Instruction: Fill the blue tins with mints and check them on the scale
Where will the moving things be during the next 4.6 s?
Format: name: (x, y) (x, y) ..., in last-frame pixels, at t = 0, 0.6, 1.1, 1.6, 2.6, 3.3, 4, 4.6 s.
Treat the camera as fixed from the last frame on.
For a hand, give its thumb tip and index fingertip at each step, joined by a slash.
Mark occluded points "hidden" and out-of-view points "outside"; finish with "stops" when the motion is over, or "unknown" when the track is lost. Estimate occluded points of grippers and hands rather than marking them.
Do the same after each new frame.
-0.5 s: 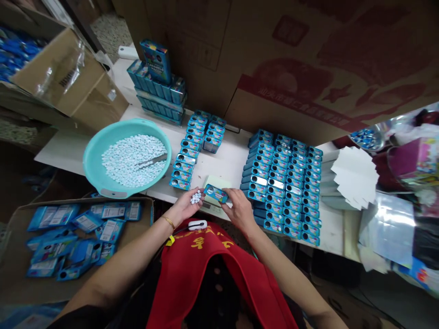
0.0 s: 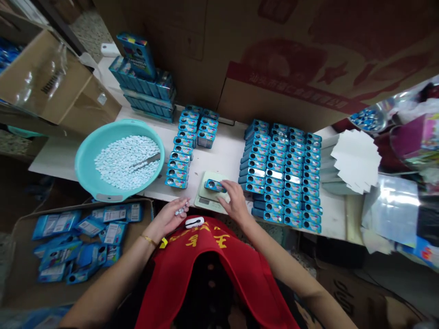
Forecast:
blue mint tin: (215, 186) (217, 185) (217, 185) (217, 185) (205, 144) stops
blue mint tin: hidden hidden hidden hidden hidden (236, 190) (215, 190) (215, 190)
handful of white mints: (182, 211) (171, 229) (173, 228) (166, 219) (160, 214) (169, 211) (162, 213) (163, 214)
left hand: (188, 202)/(190, 199) (181, 231)/(184, 227) (180, 221)/(183, 216) (169, 212)/(173, 208) (162, 206)/(166, 201) (172, 203)/(177, 200) (164, 205)/(169, 202) (162, 206)/(169, 200)
right hand: (218, 197)/(218, 184) (180, 229)/(179, 231) (211, 192)/(207, 189) (236, 188)/(236, 179) (214, 149)/(210, 142) (242, 194)/(237, 193) (235, 189)/(231, 186) (233, 195)/(232, 186)

